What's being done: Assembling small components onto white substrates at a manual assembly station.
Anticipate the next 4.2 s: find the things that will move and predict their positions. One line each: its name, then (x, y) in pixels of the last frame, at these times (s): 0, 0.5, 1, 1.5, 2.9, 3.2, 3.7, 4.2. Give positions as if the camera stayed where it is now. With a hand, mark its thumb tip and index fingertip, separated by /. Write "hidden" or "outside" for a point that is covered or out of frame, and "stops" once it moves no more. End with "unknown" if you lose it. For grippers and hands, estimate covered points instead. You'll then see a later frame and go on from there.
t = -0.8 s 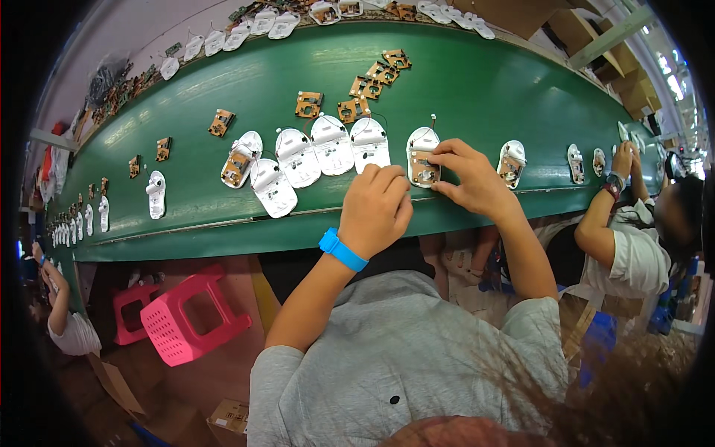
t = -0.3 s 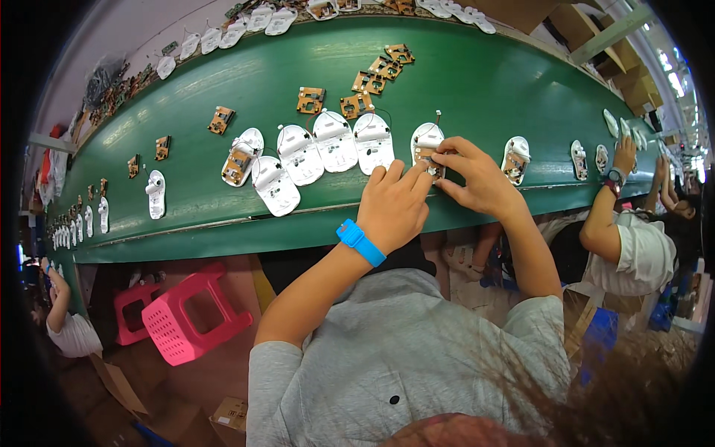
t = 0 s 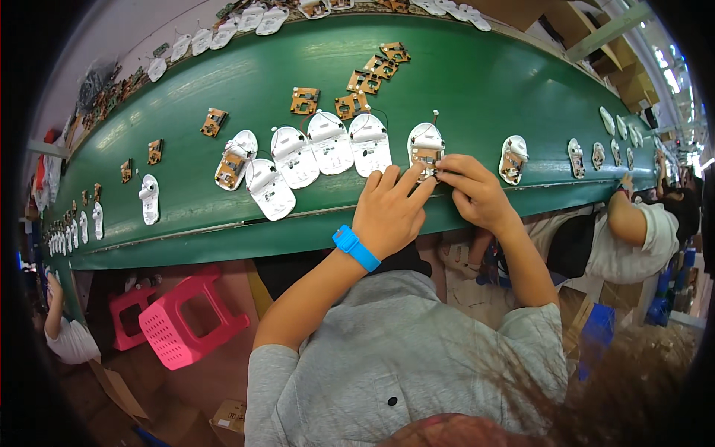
right hand: (456, 187)/(440, 176) (455, 183)/(441, 172) (447, 173)/(434, 159) (463, 171)/(450, 160) (427, 151)/(422, 141) (422, 147)/(406, 135) (423, 146)/(407, 133) (432, 152)/(406, 130)

